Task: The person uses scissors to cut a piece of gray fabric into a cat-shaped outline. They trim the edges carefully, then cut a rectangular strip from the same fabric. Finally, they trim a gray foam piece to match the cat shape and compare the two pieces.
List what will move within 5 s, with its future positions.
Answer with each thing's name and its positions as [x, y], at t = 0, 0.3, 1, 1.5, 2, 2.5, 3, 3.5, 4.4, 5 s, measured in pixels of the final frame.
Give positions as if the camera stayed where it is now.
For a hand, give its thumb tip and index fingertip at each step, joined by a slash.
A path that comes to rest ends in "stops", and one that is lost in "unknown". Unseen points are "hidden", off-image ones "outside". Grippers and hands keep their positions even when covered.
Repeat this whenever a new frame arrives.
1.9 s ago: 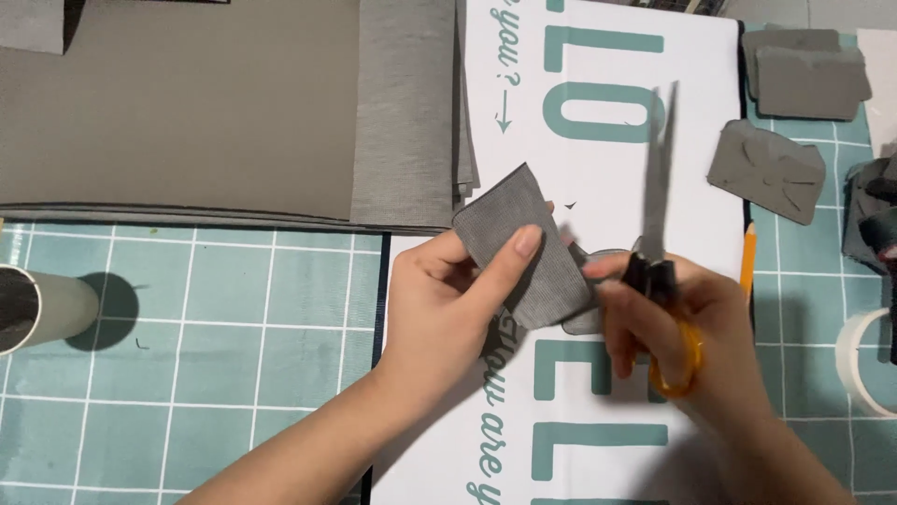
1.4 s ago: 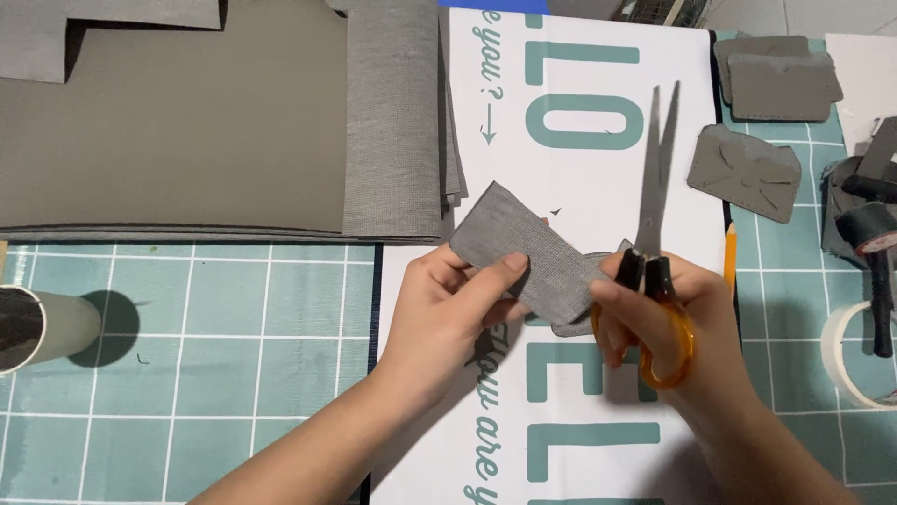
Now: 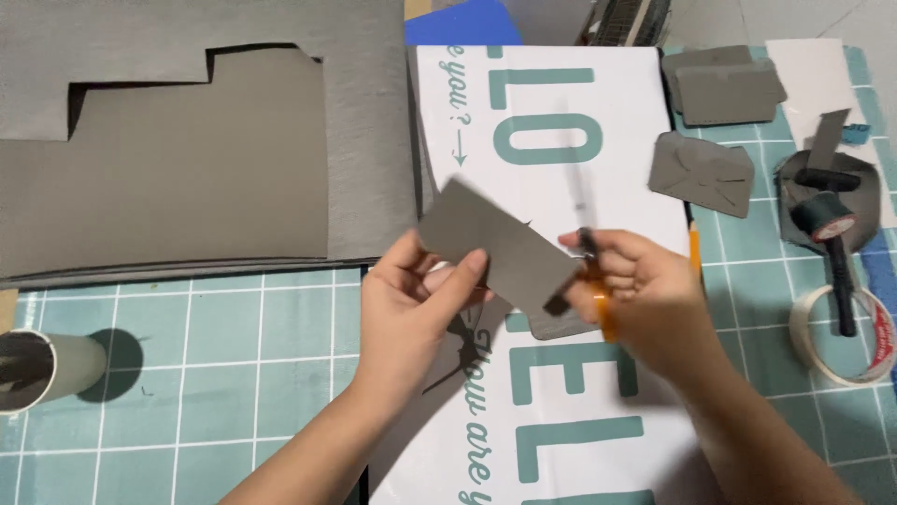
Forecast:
orange-handled scissors: [586, 236] [548, 261] [579, 209] [581, 200] [621, 197] [514, 297] [518, 319] [527, 318] [523, 317] [522, 313]
gray rectangular fabric piece: [498, 247] [458, 227] [448, 221] [491, 237] [478, 232] [382, 217] stops
left hand: [477, 261]/[463, 256] [460, 247]/[447, 226] [450, 239]/[437, 224] [481, 256]/[478, 241] [460, 247]/[454, 237] [390, 221]/[378, 264] [398, 228]/[384, 272] [406, 232]/[386, 280] [408, 233]/[383, 284] [400, 230]/[374, 284]
right hand: [567, 292]/[567, 255] [553, 301]/[555, 252] [608, 247]/[617, 205] [628, 235]/[618, 194] [602, 246]/[606, 214] [509, 356]/[498, 332] [530, 390]/[509, 348] [537, 389]/[516, 353] [532, 381]/[513, 347] [529, 377]/[509, 343]

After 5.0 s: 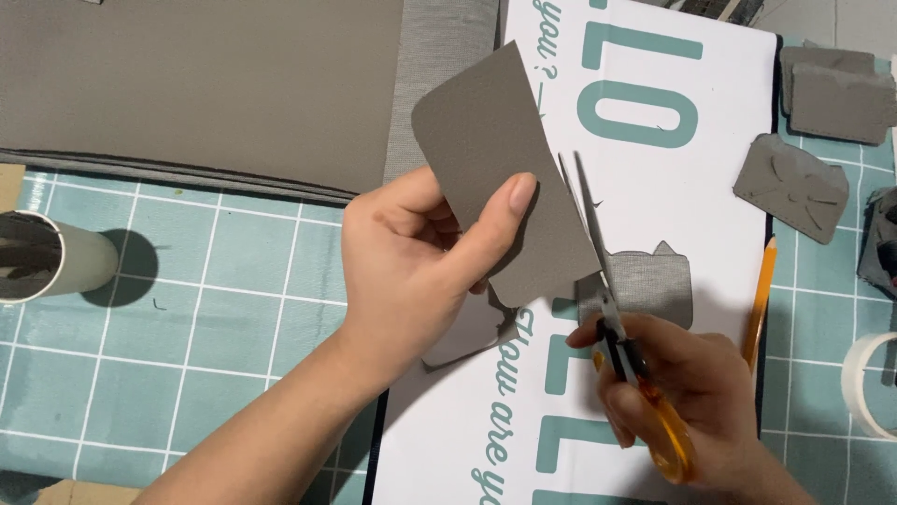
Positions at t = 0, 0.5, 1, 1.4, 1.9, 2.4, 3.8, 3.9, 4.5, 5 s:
orange-handled scissors: [610, 311] [615, 321] [611, 318] [607, 315] [605, 311] [615, 314] [612, 316] [612, 316] [614, 318] [630, 298]
gray rectangular fabric piece: [505, 175] [507, 175] [497, 166] [491, 162] [486, 160] [494, 163] [493, 163] [494, 163] [499, 167] [504, 173]
left hand: [522, 191]/[471, 250] [525, 194]/[470, 252] [518, 186]/[469, 249] [513, 183]/[468, 246] [509, 178]/[470, 241] [515, 185]/[472, 249] [516, 184]/[461, 248] [515, 185]/[460, 248] [520, 190]/[463, 252] [524, 192]/[467, 255]
right hand: [615, 387]/[580, 340] [629, 405]/[585, 349] [624, 404]/[586, 351] [617, 393]/[583, 352] [613, 385]/[583, 347] [632, 397]/[592, 344] [619, 391]/[587, 356] [620, 390]/[589, 357] [621, 395]/[590, 359] [644, 364]/[588, 327]

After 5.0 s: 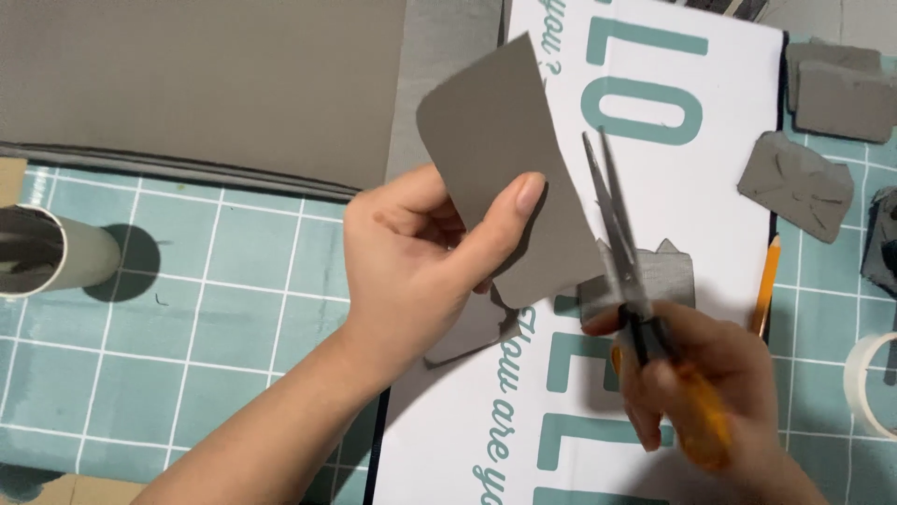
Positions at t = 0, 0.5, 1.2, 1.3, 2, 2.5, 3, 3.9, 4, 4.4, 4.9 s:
orange-handled scissors: [635, 297] [754, 256] [729, 208] [706, 205] [707, 196] [706, 204] stops
gray rectangular fabric piece: [509, 171] [592, 258] [588, 268] [593, 268] [619, 285] [618, 254] [621, 270] [642, 312] [636, 311] [637, 324] [633, 316]
gray cat-shaped fabric piece: [648, 281] [648, 281] [648, 281] [648, 281] [648, 281] [648, 281] [612, 298] [645, 280] [641, 278] [640, 288] [634, 281]
left hand: [528, 191]/[471, 253] [604, 265]/[556, 306] [579, 251]/[574, 244] [577, 249]/[562, 243] [585, 287]/[566, 261] [584, 259]/[562, 236] [572, 251]/[571, 247] [589, 304]/[576, 293] [583, 302]/[572, 290] [589, 321]/[585, 279] [570, 300]/[567, 268]
right hand: [647, 363]/[591, 325] [663, 327]/[656, 320] [697, 266]/[737, 215] [699, 257]/[729, 210] [710, 247]/[735, 200] [627, 320]/[709, 308] [657, 326]/[684, 307] [671, 364]/[698, 311] [670, 367]/[694, 311] [753, 357]/[714, 310] [707, 330]/[702, 311]

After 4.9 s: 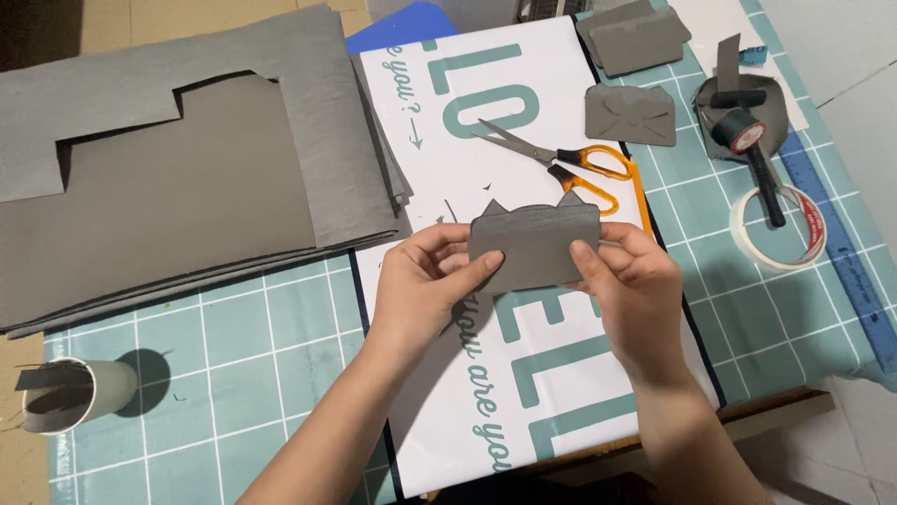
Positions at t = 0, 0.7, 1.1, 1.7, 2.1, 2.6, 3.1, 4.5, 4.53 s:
gray rectangular fabric piece: [535, 260] [534, 257] [535, 264] [531, 271] [536, 271] [651, 277] hidden hidden hidden
gray cat-shaped fabric piece: [535, 236] [534, 235] [534, 242] [531, 247] [536, 248] [610, 280] [529, 309] [547, 279] [550, 277]
left hand: [487, 268]/[478, 246] [488, 269]/[476, 247] [525, 277]/[510, 249] [520, 271]/[505, 274] [507, 273]/[498, 277] [503, 277]/[522, 217] [530, 303]/[513, 310] [509, 263]/[525, 272] [512, 267]/[522, 278]
right hand: [583, 245]/[580, 235] [589, 244]/[582, 234] [573, 259]/[582, 238] [575, 258]/[580, 253] [560, 251]/[554, 245] [580, 280]/[556, 287] [552, 345]/[506, 344] [608, 257]/[613, 286] [614, 252]/[622, 296]

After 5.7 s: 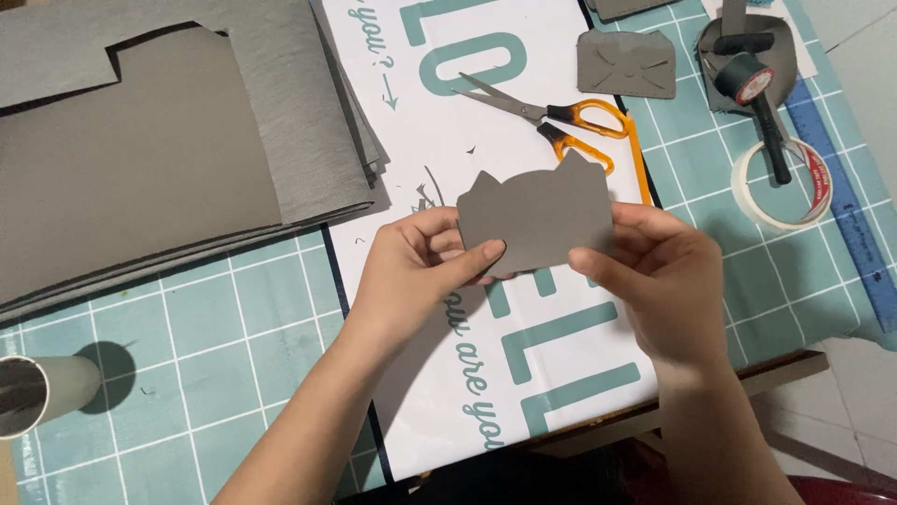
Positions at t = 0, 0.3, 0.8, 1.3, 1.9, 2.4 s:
gray cat-shaped fabric piece: [535, 219] [532, 216] [533, 215] [535, 219] [533, 221] [510, 298]
left hand: [499, 245]/[498, 237] [496, 242]/[488, 245] [498, 241]/[469, 253] [501, 248]/[504, 235] [499, 250]/[502, 239] [509, 286]/[516, 283]
right hand: [579, 255]/[592, 209] [578, 253]/[591, 201] [584, 251]/[600, 206] [616, 223]/[603, 225] [605, 236]/[591, 221] [573, 290]/[566, 272]

